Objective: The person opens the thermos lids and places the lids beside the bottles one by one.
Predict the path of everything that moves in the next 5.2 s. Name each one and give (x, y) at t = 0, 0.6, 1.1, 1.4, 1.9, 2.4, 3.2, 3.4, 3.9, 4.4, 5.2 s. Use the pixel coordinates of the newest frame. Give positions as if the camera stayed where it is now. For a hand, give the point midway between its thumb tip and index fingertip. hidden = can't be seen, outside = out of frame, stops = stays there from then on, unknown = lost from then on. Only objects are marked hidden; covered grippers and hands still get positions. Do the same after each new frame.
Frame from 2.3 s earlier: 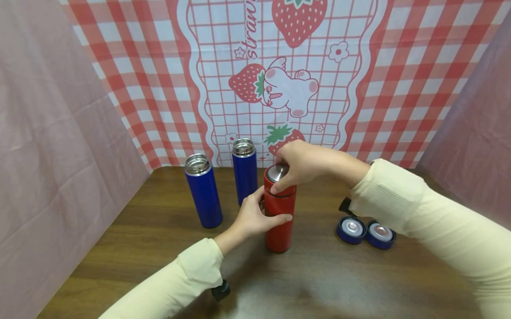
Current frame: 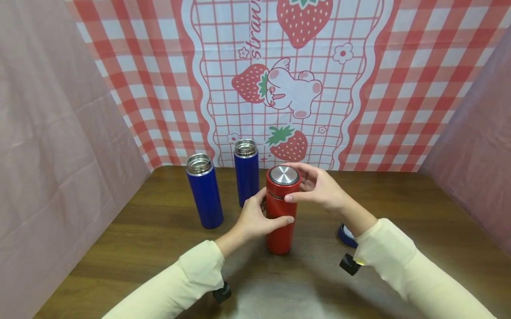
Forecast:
red thermos bottle: (280, 222) (281, 222) (281, 222) (280, 222) (280, 222) (280, 221) (275, 217) (272, 214) (258, 205) (249, 201) (244, 197)
red thermos lid with steel top: (283, 181) (283, 181) (283, 181) (283, 180) (283, 178) (292, 169) (321, 173) (323, 181) (325, 205) (322, 216) (322, 225)
left hand: (291, 204) (291, 204) (291, 205) (291, 204) (291, 205) (292, 204) (286, 201) (281, 198) (266, 187) (258, 185) (252, 181)
right hand: (288, 180) (289, 179) (289, 180) (288, 181) (289, 179) (297, 169) (324, 169) (327, 177) (326, 201) (321, 214) (319, 224)

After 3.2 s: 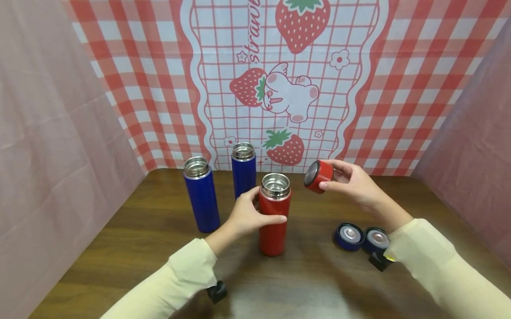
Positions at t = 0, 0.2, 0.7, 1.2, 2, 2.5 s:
red thermos bottle: (273, 221) (269, 217) (256, 208) (247, 205) (242, 201) (241, 202)
red thermos lid with steel top: (319, 176) (321, 185) (323, 208) (319, 219) (319, 228) (319, 229)
left hand: (284, 204) (279, 201) (264, 190) (255, 188) (250, 184) (248, 185)
right hand: (322, 173) (324, 181) (323, 204) (318, 217) (316, 228) (316, 227)

